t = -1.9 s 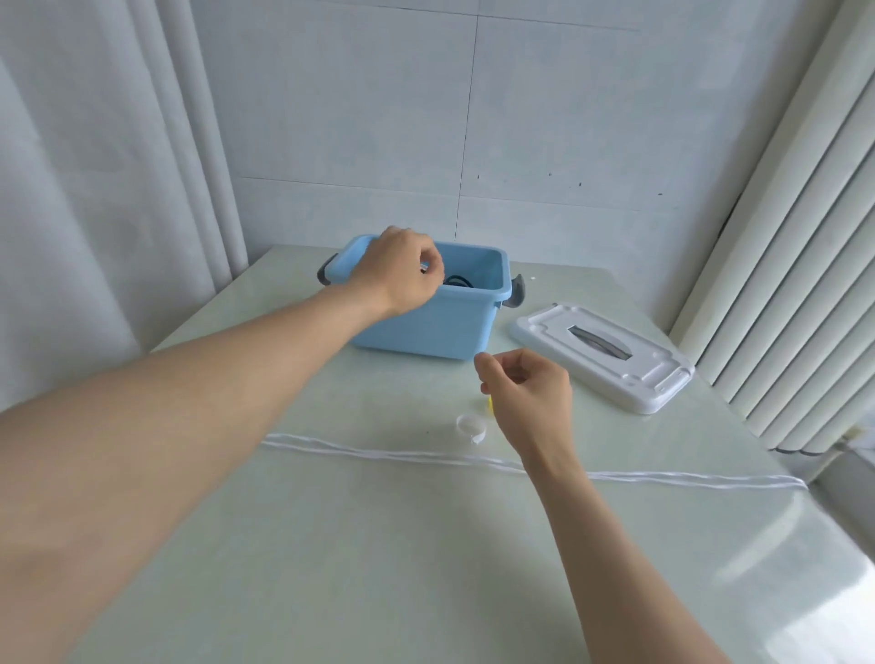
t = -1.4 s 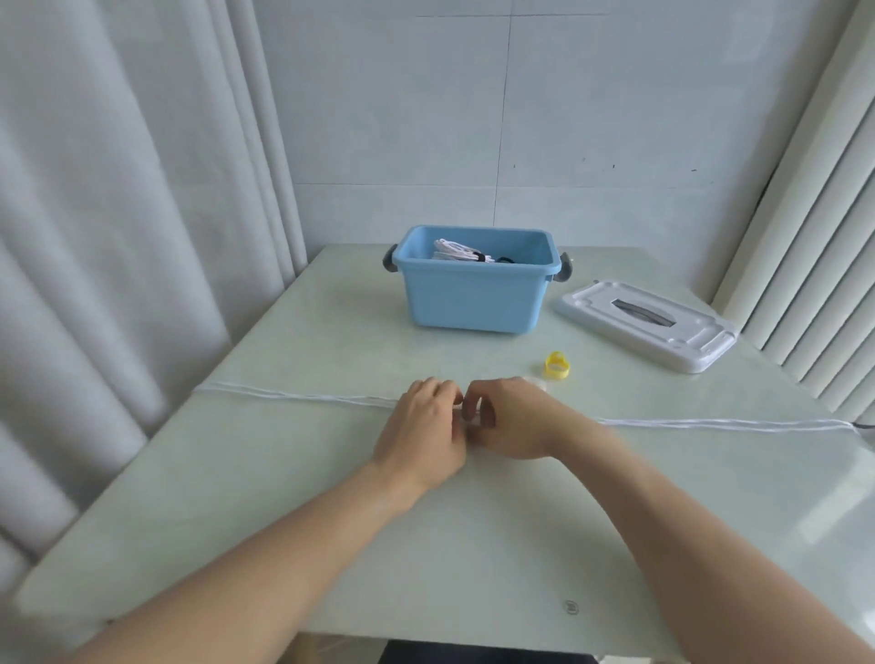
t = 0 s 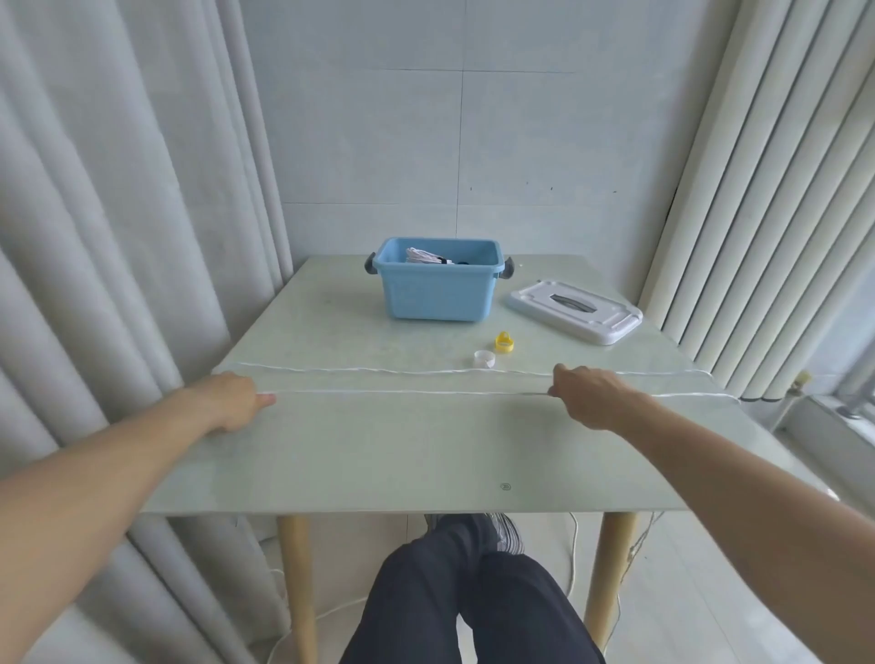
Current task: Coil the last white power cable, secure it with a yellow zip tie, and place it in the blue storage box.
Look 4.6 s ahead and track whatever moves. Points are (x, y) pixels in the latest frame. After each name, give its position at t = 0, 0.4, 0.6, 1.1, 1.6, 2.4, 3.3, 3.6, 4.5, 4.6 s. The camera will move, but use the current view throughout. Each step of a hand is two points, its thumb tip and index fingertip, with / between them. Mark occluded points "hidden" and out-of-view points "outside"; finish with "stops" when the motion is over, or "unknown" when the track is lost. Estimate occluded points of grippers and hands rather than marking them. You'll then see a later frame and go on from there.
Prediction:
white power cable: (437, 393) (504, 386) (546, 387) (581, 443) (568, 479) (554, 630) (545, 621) (452, 561) (485, 631) (467, 611)
left hand: (268, 388)/(246, 395) (379, 412)/(351, 430) (438, 419)/(424, 432) (559, 453)/(544, 492) (481, 459)/(489, 486) (555, 630)/outside (510, 591)/(517, 634) (394, 542)/(418, 548) (473, 578)/(453, 633) (447, 567)/(441, 609)
right hand: (552, 384)/(563, 383) (624, 401)/(631, 408) (640, 430)/(656, 430) (581, 441)/(572, 443) (651, 506)/(662, 504) (564, 663)/outside (567, 600)/(566, 640) (539, 614)/(543, 598) (491, 586)/(507, 600) (489, 593)/(487, 615)

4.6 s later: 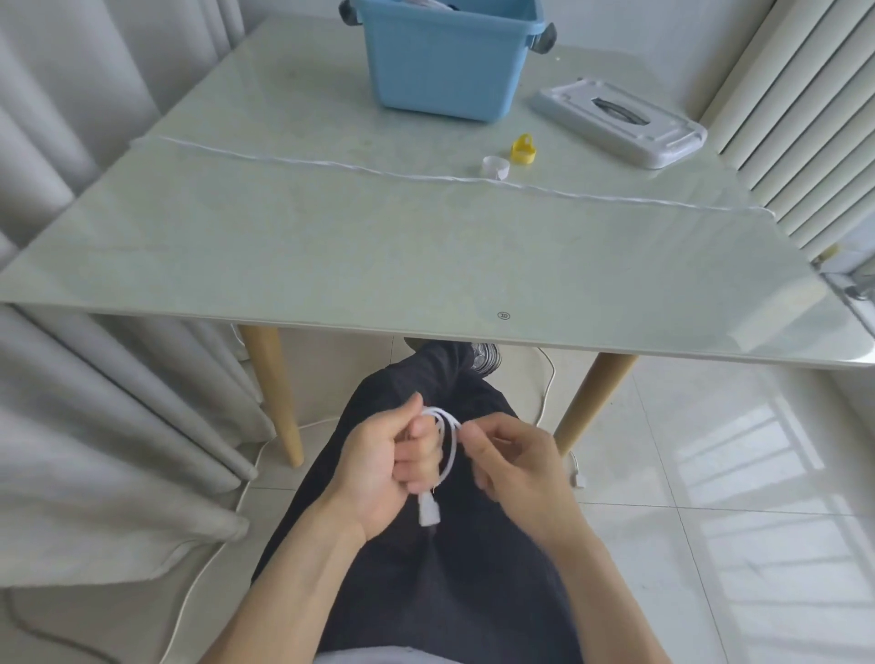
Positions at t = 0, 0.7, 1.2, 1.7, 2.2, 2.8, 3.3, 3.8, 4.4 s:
white power cable: (442, 442) (382, 422) (454, 434) (429, 474) (427, 418) (393, 421) (413, 427) (473, 448) (381, 413)
left hand: (424, 397)/(413, 438) (374, 387)/(371, 380) (446, 406)/(463, 440) (443, 421)/(399, 460) (407, 389)/(416, 389) (364, 385)/(372, 379) (415, 400)/(435, 394) (477, 432)/(439, 478) (351, 374)/(362, 370)
right hand: (468, 426)/(463, 446) (421, 487)/(417, 485) (444, 447)/(458, 442) (445, 443)/(461, 456) (486, 424)/(462, 457) (476, 464)/(473, 480) (425, 493)/(429, 518) (459, 450)/(466, 451) (476, 451)/(464, 464)

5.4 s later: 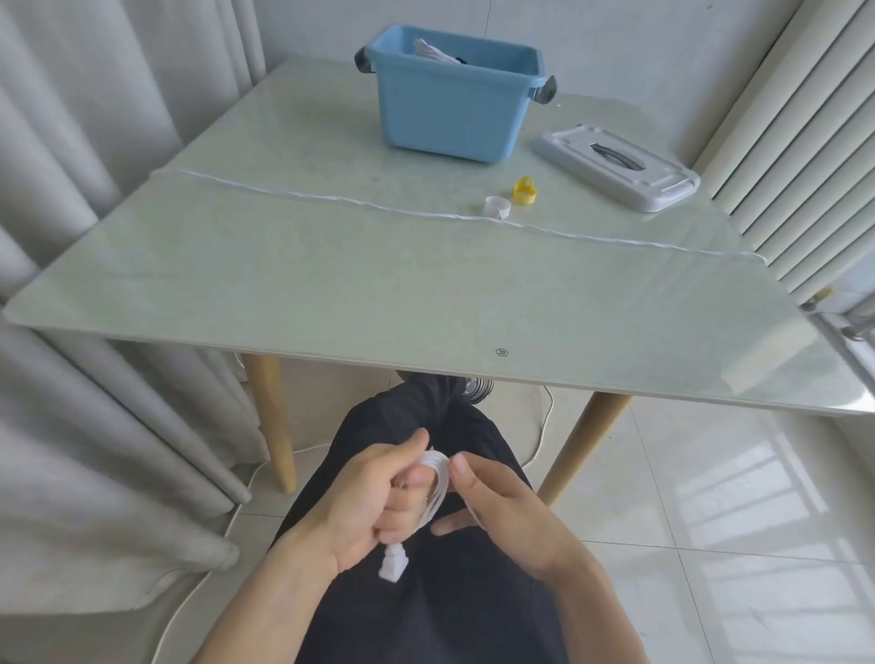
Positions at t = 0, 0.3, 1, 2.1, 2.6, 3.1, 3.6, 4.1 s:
white power cable: (433, 486) (434, 470) (371, 447) (429, 488) (351, 442) (422, 489) (472, 453) (490, 229)
left hand: (434, 429)/(402, 485) (426, 420)/(440, 467) (319, 409)/(335, 421) (416, 424)/(402, 489) (289, 409)/(331, 402) (434, 463)/(438, 503) (457, 392)/(433, 440) (469, 184)/(457, 209)
right hand: (448, 455)/(419, 480) (451, 434)/(437, 460) (471, 497)/(489, 510) (457, 456)/(468, 478) (470, 512)/(451, 510) (457, 494)/(432, 494) (506, 412)/(451, 416) (509, 202)/(481, 225)

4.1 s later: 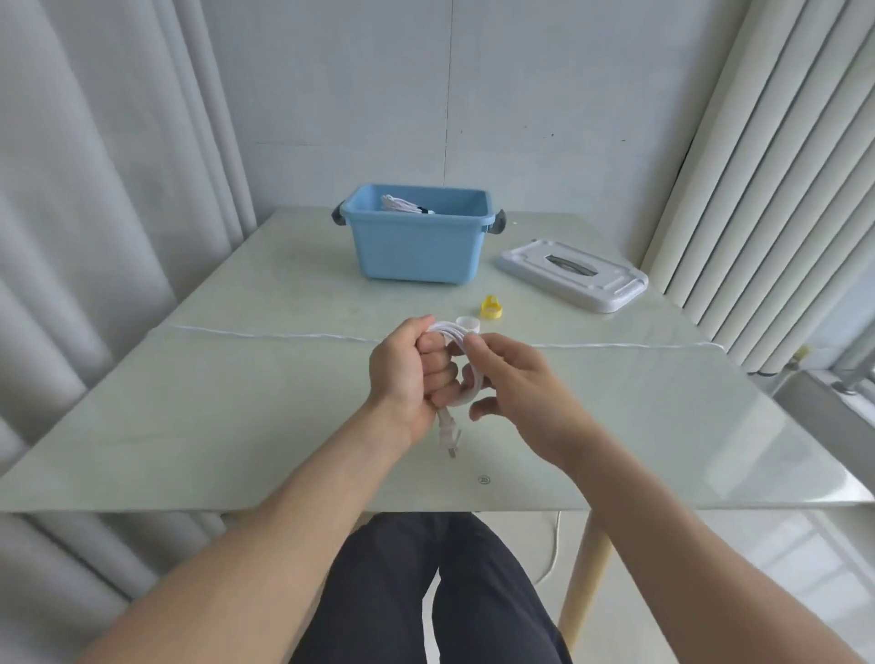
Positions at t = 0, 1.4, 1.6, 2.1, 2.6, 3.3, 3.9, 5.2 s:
white power cable: (455, 361) (419, 286) (414, 284) (412, 281) (423, 292) (427, 284) (447, 291) (452, 297)
white cable tie strap: (468, 324) (446, 305) (440, 301) (444, 311) (446, 296) (449, 294) (460, 308) (466, 282)
left hand: (432, 323)/(422, 351) (437, 276)/(424, 302) (429, 282)/(431, 297) (433, 300)/(425, 294) (415, 269)/(433, 294) (446, 278)/(452, 276) (454, 309)/(458, 280) (455, 299)/(460, 276)
right hand: (468, 338)/(448, 357) (447, 291)/(435, 310) (451, 305)/(449, 308) (445, 308)/(446, 318) (456, 289)/(465, 303) (456, 296)/(438, 290) (443, 302)/(436, 307) (463, 290)/(456, 303)

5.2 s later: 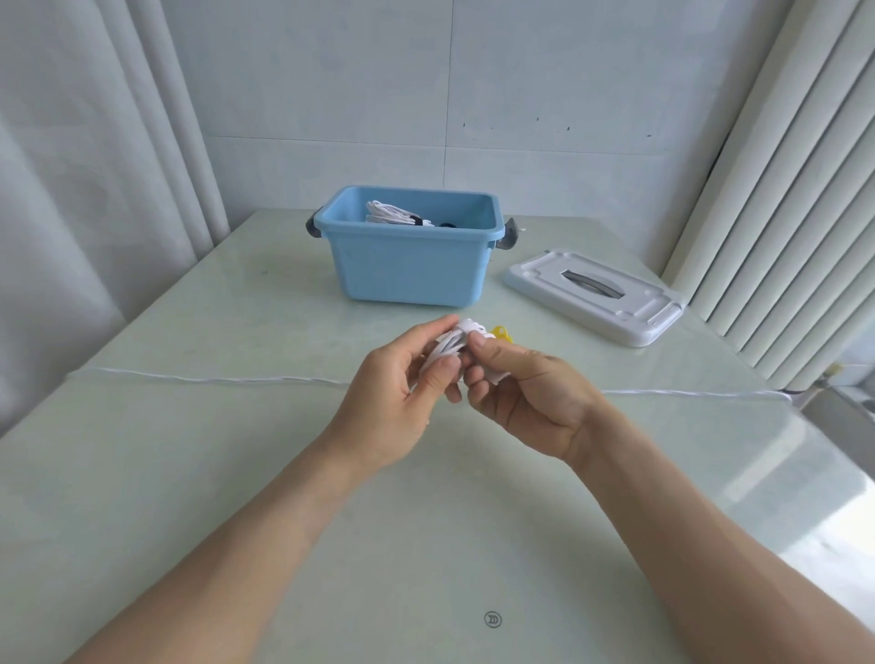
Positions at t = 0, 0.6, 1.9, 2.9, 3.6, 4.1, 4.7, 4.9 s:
white power cable: (451, 348) (454, 352) (433, 363) (457, 398) (449, 387) (465, 405) (467, 408) (455, 412)
white cable tie strap: (470, 329) (456, 342) (438, 347) (462, 369) (453, 361) (464, 377) (452, 383) (443, 387)
left hand: (456, 352)/(462, 317) (437, 338)/(454, 328) (427, 346)/(450, 338) (446, 369)/(461, 383) (436, 362)/(446, 323) (440, 369)/(456, 372) (433, 377)/(445, 373) (416, 388)/(432, 385)
right hand: (467, 340)/(457, 357) (449, 354)/(445, 355) (449, 371)/(437, 362) (462, 351)/(458, 350) (459, 340)/(466, 357) (458, 381)/(455, 390) (489, 346)/(482, 358) (457, 376)/(452, 380)

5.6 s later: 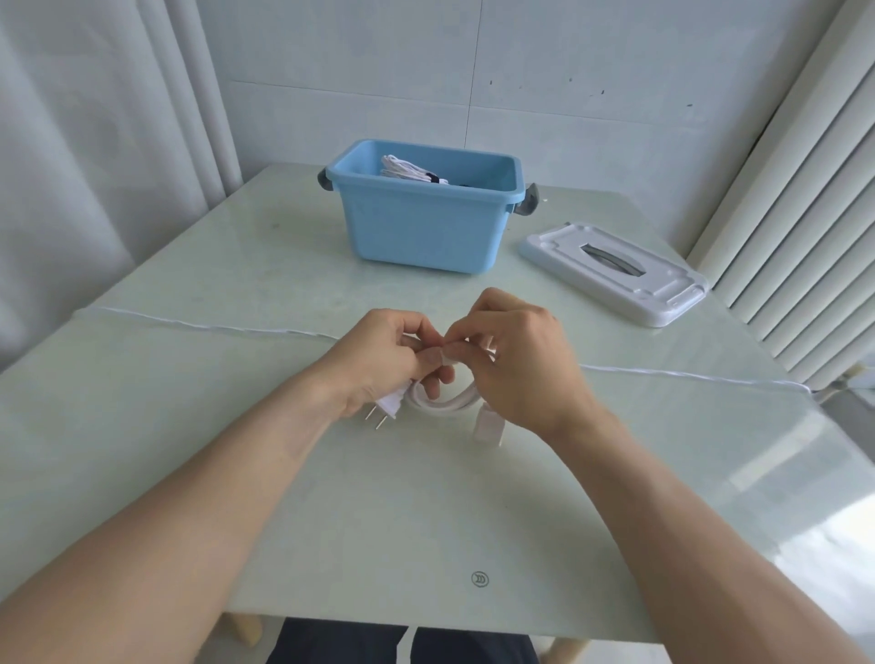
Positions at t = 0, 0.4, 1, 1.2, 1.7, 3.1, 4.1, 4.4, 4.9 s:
white power cable: (444, 382) (453, 391) (458, 291) (469, 160) (492, 138) (419, 173) stops
white power cable: (328, 337) (328, 337) (328, 337) (328, 337) (328, 337) (404, 355) (267, 461) (368, 447) outside
white cable tie strap: (447, 355) (451, 354) (466, 256) (472, 118) hidden hidden hidden hidden hidden
left hand: (448, 354)/(442, 359) (467, 365)/(452, 363) (461, 265)/(453, 261) (458, 126)/(457, 117) (483, 131)/(493, 133) (362, 329)/(363, 328) (82, 447)/(56, 488) (281, 439)/(245, 475) (497, 481)/(467, 544)
right hand: (453, 343)/(442, 345) (460, 344)/(455, 348) (564, 283)/(569, 287) (580, 286)/(585, 293) (555, 284)/(558, 287) (460, 348)/(459, 352) (513, 406)/(545, 412) (625, 431)/(645, 472) (655, 495)/(642, 409)

